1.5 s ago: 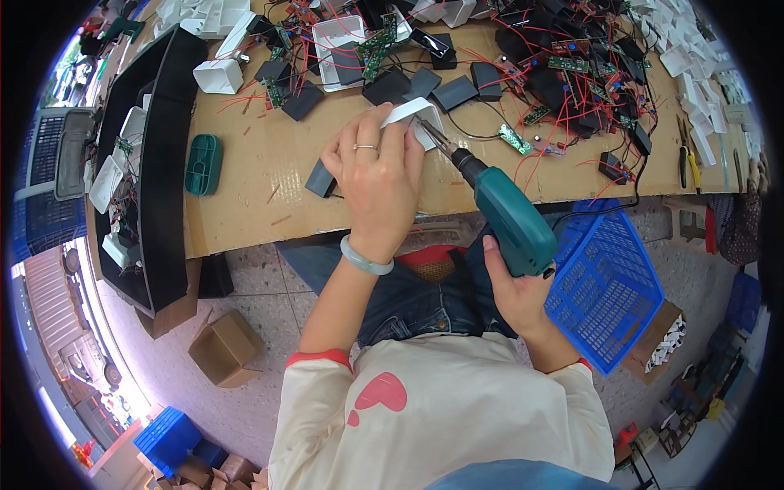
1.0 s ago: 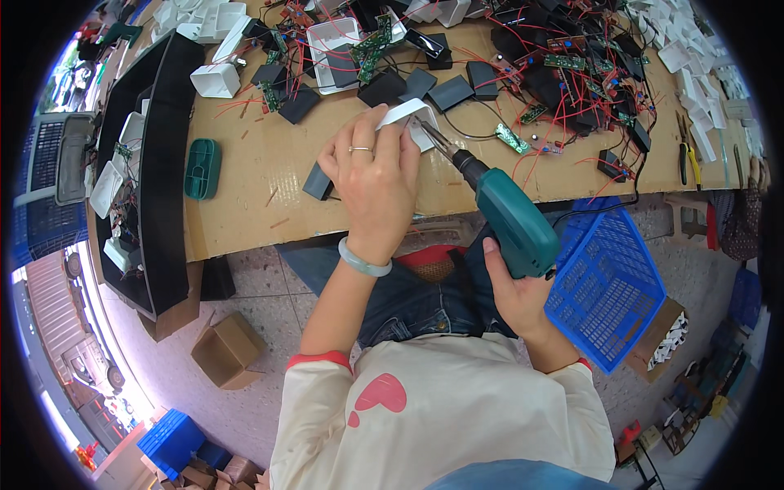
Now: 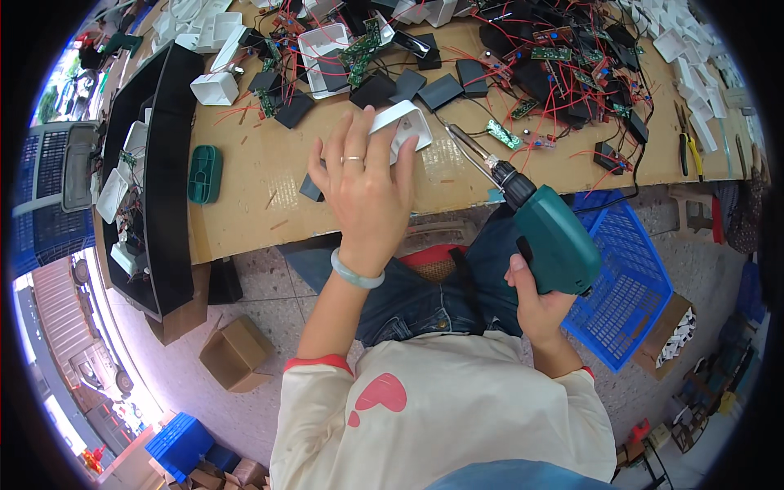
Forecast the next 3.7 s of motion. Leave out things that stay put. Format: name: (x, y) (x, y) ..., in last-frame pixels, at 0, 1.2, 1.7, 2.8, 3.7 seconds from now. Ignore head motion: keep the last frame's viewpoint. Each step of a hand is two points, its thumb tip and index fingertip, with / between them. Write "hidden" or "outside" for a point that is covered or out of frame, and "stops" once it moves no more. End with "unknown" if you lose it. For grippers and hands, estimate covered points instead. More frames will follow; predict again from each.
green soldering gun: (551, 234) (520, 225) (512, 216) (505, 210) (504, 211)
right hand: (514, 257)/(528, 235) (494, 255)/(503, 235) (488, 247)/(496, 234) (486, 242)/(494, 225) (485, 247)/(492, 227)

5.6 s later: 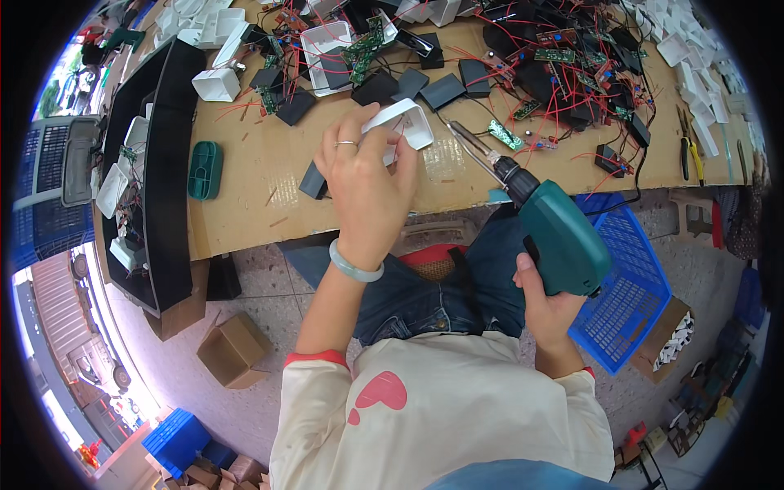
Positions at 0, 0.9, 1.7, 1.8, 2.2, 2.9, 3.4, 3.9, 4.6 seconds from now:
green soldering gun: (559, 232) (511, 211) (510, 212) (510, 212) (512, 214) (522, 218) (581, 233) (581, 229) (581, 224)
white plastic case: (399, 127) (401, 129) (403, 129) (404, 129) (403, 129) (402, 129) (402, 128) (399, 128) (347, 124)
right hand: (524, 256)/(539, 232) (491, 242)/(501, 224) (490, 244)/(497, 227) (490, 244)/(498, 227) (492, 245)/(501, 227) (498, 250)/(507, 231) (540, 256)/(554, 233) unknown

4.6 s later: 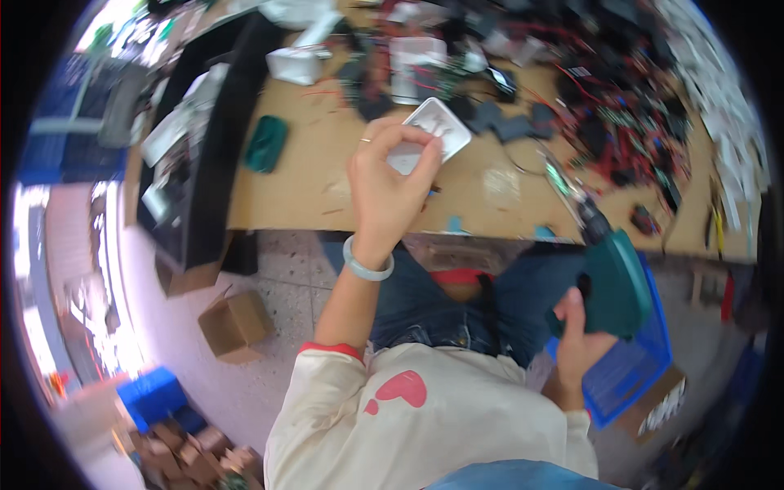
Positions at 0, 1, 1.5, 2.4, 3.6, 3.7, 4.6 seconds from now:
green soldering gun: (614, 276) (616, 251) (622, 254) (621, 269) (552, 287) (550, 282) (543, 276)
white plastic case: (428, 135) (154, 152) stops
white plastic case: (294, 66) (294, 66) (401, 116) (470, 178) (477, 173) stops
left hand: (428, 144)/(420, 140) (253, 61)/(247, 41) (371, 113)/(363, 103) (382, 5)/(401, 16) (478, 183)/(478, 177) stops
right hand: (573, 291)/(589, 272) (577, 272)/(590, 255) (582, 270)/(597, 253) (579, 281)/(596, 268) (524, 303)/(541, 288) (522, 299)/(541, 284) (520, 294)/(541, 276)

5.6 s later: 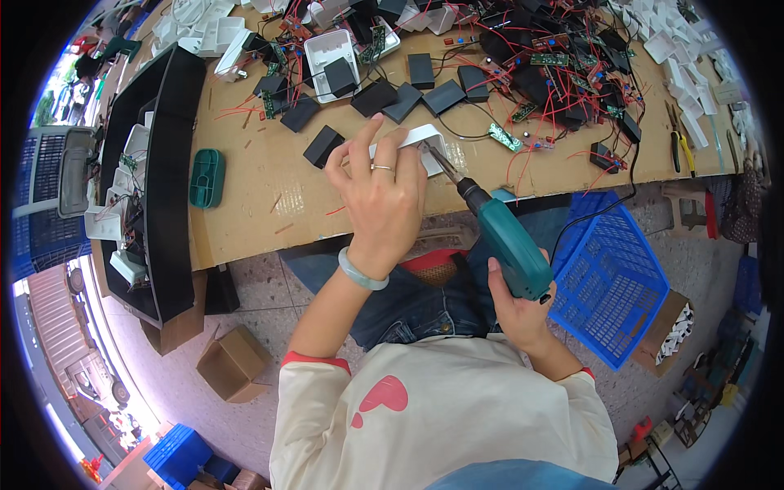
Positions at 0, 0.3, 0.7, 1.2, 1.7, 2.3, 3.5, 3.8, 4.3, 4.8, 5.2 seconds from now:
green soldering gun: (510, 243) (513, 245) (538, 262) (557, 265) (539, 270) (517, 249) (506, 244) (507, 245) (518, 248) (509, 240) (509, 242)
left hand: (413, 158)/(413, 151) (414, 161)/(409, 154) (411, 159)/(405, 156) (369, 227)/(324, 218) (410, 186)/(412, 175) (415, 171)/(412, 165) unknown
right hand: (490, 265)/(504, 247) (491, 267)/(507, 244) (507, 281)/(518, 262) (517, 284)/(529, 265) (508, 290)/(518, 272) (494, 274)/(509, 250) (491, 274)/(506, 250) (492, 274)/(507, 250) (496, 275)/(510, 251) (493, 270)/(504, 247) unknown

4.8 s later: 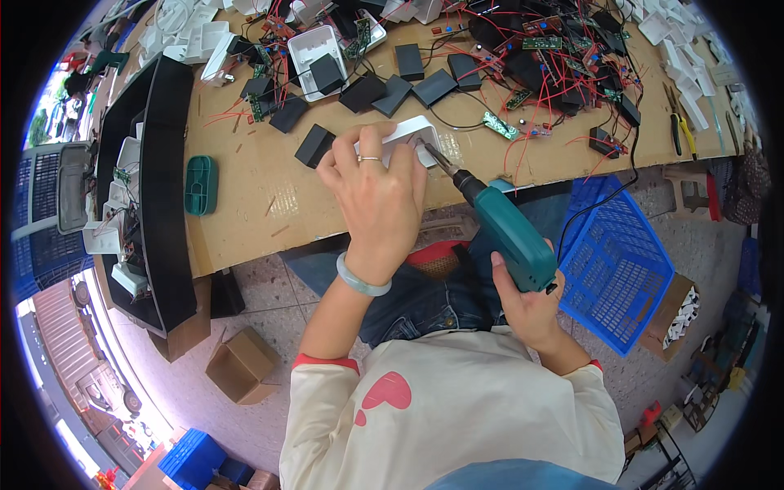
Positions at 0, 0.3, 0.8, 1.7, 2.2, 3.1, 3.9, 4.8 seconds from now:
green soldering gun: (510, 232) (510, 233) (510, 234) (518, 238) (509, 232) (515, 235) (525, 239) (514, 231)

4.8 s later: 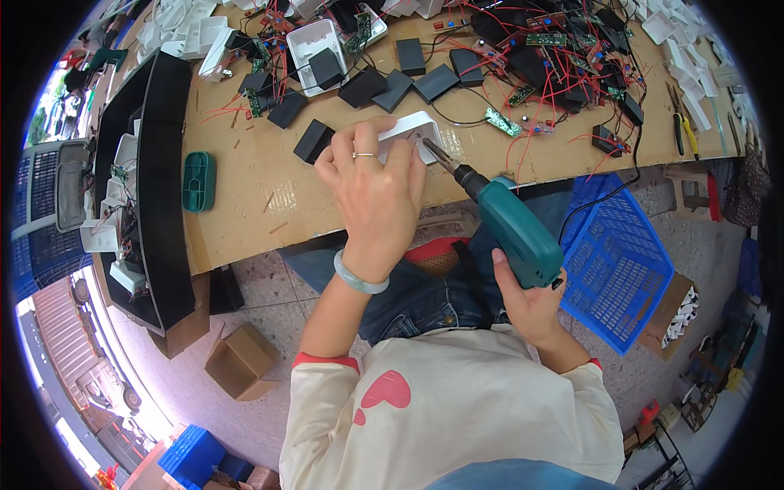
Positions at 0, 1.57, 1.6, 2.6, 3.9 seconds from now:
green soldering gun: (516, 229) (579, 241) (579, 241) (584, 237) (520, 230)
white plastic case: (402, 141) (404, 140) (404, 140) (384, 140) (384, 144)
left hand: (413, 156)/(408, 151) (413, 156)/(406, 148) (413, 156)/(406, 148) (390, 147)/(382, 141) (392, 163)/(390, 158)
right hand: (494, 258)/(505, 237) (539, 259)/(554, 238) (538, 259)/(554, 238) (542, 253)/(556, 233) (497, 256)/(507, 235)

